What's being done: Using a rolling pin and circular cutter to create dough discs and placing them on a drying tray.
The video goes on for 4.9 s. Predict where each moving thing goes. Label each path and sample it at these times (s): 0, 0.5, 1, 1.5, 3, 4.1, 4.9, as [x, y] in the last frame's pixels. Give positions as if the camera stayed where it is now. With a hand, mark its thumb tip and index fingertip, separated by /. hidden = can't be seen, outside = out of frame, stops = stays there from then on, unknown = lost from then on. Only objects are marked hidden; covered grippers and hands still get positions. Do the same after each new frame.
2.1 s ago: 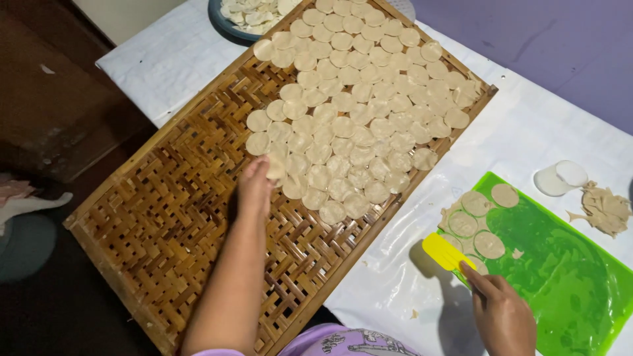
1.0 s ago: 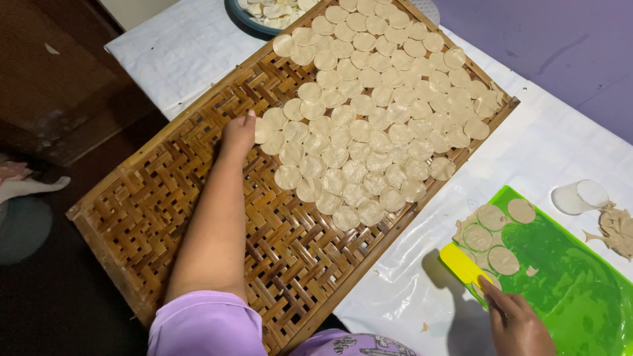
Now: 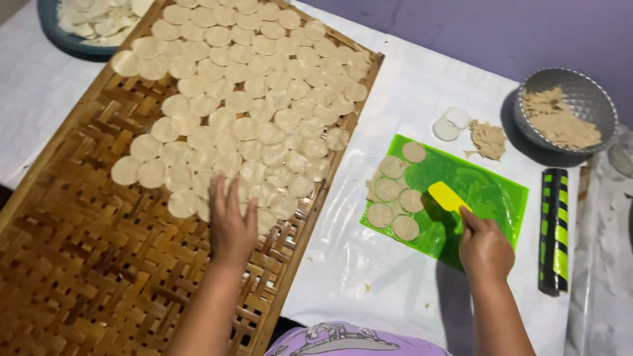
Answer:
yellow spatula: [452, 202] [437, 175] [417, 165] [359, 218] [401, 218] [437, 219] [388, 241]
round dough disc: [413, 151] [413, 151] [399, 150] [328, 217] [144, 125] stops
round dough disc: [411, 201] [411, 201] [411, 201] [411, 201] [411, 201] [411, 201] [357, 234]
left hand: [255, 198]/[237, 178] [341, 246]/[341, 221] [326, 215]/[331, 202] [326, 208]/[328, 206] [128, 157]/[95, 111] [349, 246]/[352, 218] [346, 228]/[352, 226]
right hand: [467, 228]/[462, 213] [449, 192]/[445, 183] [438, 192]/[428, 173] [390, 235]/[375, 222] [430, 244]/[417, 227] [458, 243]/[444, 229] [419, 262]/[402, 243]

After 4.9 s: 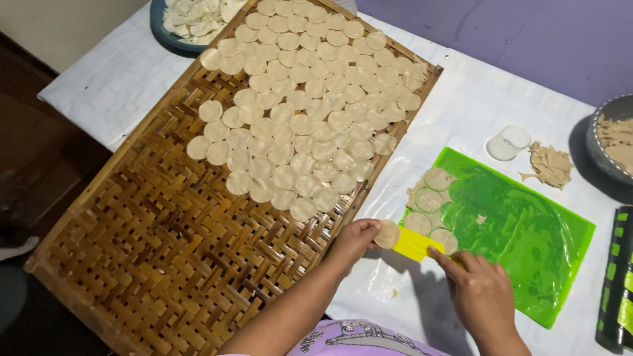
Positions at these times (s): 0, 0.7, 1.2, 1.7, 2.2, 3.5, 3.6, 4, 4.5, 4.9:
yellow spatula: [417, 245] [432, 242] [445, 239] [499, 260] [461, 202] [453, 218] [447, 214] [438, 176] [423, 193] [426, 189]
round dough disc: [387, 234] [238, 178] [221, 171] [212, 167] stops
small dough trimming: hidden hidden hidden [429, 211] [429, 211] [432, 209] [426, 204] [417, 164] [403, 184] [409, 178]
left hand: [377, 228]/[382, 227] [232, 175]/[234, 173] [215, 176]/[209, 165] [326, 206]/[316, 177] [380, 236]/[376, 210] stops
right hand: [448, 272]/[433, 250] [464, 272]/[449, 253] [475, 271]/[464, 251] [524, 294]/[515, 274] [477, 225]/[464, 213] [475, 234]/[466, 225] [469, 233]/[460, 220] [456, 197]/[449, 184] [446, 211]/[435, 206] [451, 210]/[440, 200]

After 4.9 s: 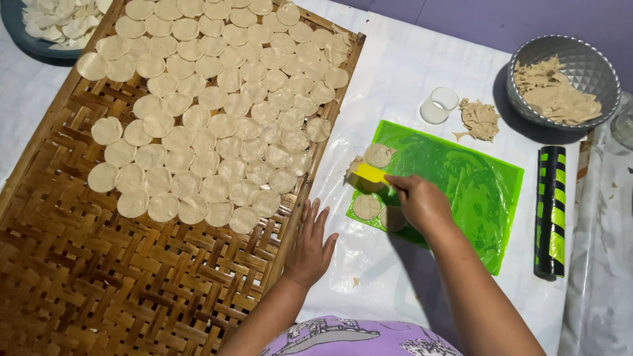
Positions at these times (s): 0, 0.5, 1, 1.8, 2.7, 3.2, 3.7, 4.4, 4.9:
yellow spatula: [373, 175] [398, 141] [373, 155] [416, 158] [417, 164] [416, 152] [492, 122] [456, 172] [403, 171]
small dough trimming: [353, 168] [379, 128] [362, 142] [430, 134] [430, 134] [430, 134] [500, 106] hidden hidden
right hand: [400, 192]/[388, 183] [417, 171]/[408, 149] [394, 173]/[382, 165] [432, 184]/[425, 167] [430, 192]/[438, 159] [429, 178]/[429, 155] [494, 157]/[493, 133] [467, 188]/[465, 199] [417, 182]/[412, 173]

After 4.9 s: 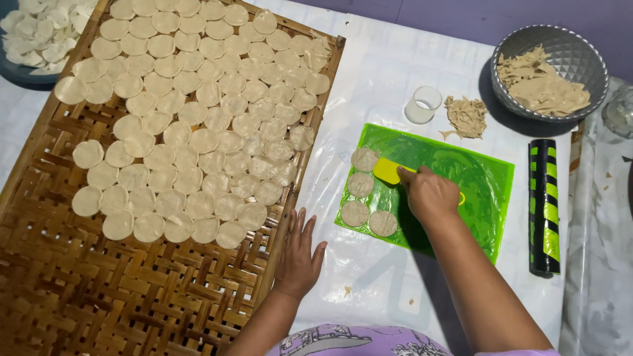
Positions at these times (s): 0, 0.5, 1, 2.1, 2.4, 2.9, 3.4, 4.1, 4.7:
yellow spatula: [393, 172] [384, 164] [342, 201] [363, 209] [368, 209] [432, 197] [416, 227] [403, 218] [375, 241]
round dough disc: [364, 159] [364, 158] [312, 200] [97, 165] [94, 170] [76, 173] stops
round dough disc: [383, 223] [383, 223] [383, 223] [383, 223] [383, 223] [383, 223] [383, 223] [382, 211] [343, 239]
left hand: [324, 243]/[313, 217] [317, 239]/[312, 213] [299, 200]/[303, 192] [72, 171]/[78, 161] [64, 183]/[62, 167] [217, 191]/[196, 164] [328, 239]/[330, 214] [323, 225]/[323, 204] [336, 231]/[338, 222]
right hand: [406, 182]/[402, 174] [399, 178]/[395, 168] [370, 211]/[352, 198] [387, 226]/[375, 210] [391, 226]/[381, 210] [450, 216]/[449, 201] [435, 246]/[426, 237] [419, 237]/[415, 224] [397, 254]/[388, 245]

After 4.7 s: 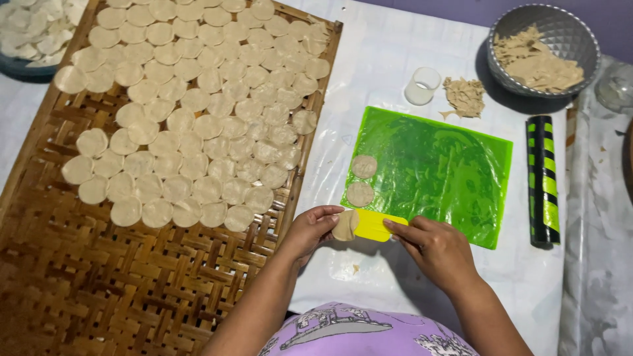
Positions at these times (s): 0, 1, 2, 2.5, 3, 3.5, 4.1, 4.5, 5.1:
yellow spatula: [377, 225] [365, 221] [406, 192] [391, 177] [365, 177] [345, 206] [373, 203] [377, 199] [403, 199]
round dough disc: [345, 225] [47, 156] [53, 150] stops
round dough disc: [364, 166] [364, 166] [364, 166] [364, 166] [342, 170] [316, 198] [75, 191] [68, 192] [51, 195]
left hand: [338, 218]/[340, 209] [13, 153]/[10, 139] [144, 168]/[109, 136] [328, 222]/[325, 194] [299, 185]/[311, 182] [300, 187]/[313, 189] [50, 192]/[64, 187] [43, 190]/[59, 194] [101, 193]/[55, 185]
right hand: [398, 238]/[390, 229] [389, 235]/[377, 220] [422, 210]/[422, 197] [407, 190]/[397, 184] [384, 194]/[377, 180] [365, 219]/[358, 205] [395, 217]/[387, 204] [399, 215]/[394, 202] [420, 216]/[416, 204]

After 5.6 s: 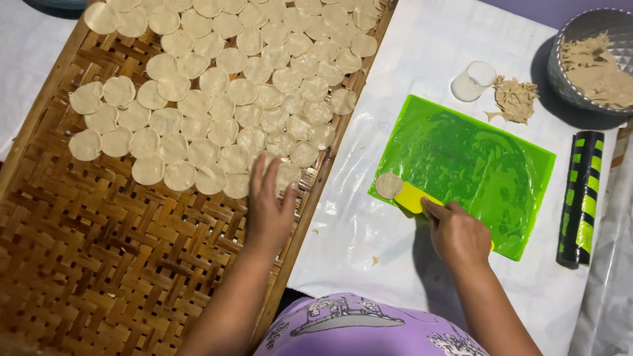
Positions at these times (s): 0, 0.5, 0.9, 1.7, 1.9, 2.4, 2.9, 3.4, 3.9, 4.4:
yellow spatula: [416, 199] [376, 209] [373, 210] [386, 205] [389, 205] [484, 203] [563, 114] [563, 107] [561, 167] [536, 200]
pile of dough scraps: [514, 99] [514, 99] [514, 99] [514, 99] [514, 99] [514, 99] [514, 99] [520, 88] [526, 156] [508, 181]
round dough disc: [389, 185] [345, 199] [260, 172] [67, 123] [65, 125] [82, 124] hidden hidden hidden hidden
left hand: [292, 184]/[276, 157] [327, 183]/[342, 188] [248, 165]/[258, 158] [46, 112]/[55, 112] [42, 112]/[31, 108] [325, 154]/[310, 122] [400, 168]/[379, 137] [399, 173]/[379, 143] [396, 173]/[377, 142] [394, 171]/[377, 141]
right hand: [433, 220]/[425, 207] [401, 225]/[388, 209] [399, 224]/[392, 211] [414, 220]/[405, 207] [415, 223]/[409, 207] [492, 232]/[493, 214] [565, 132]/[579, 133] [542, 118]/[552, 103] [555, 194]/[561, 166] [522, 225]/[525, 200]

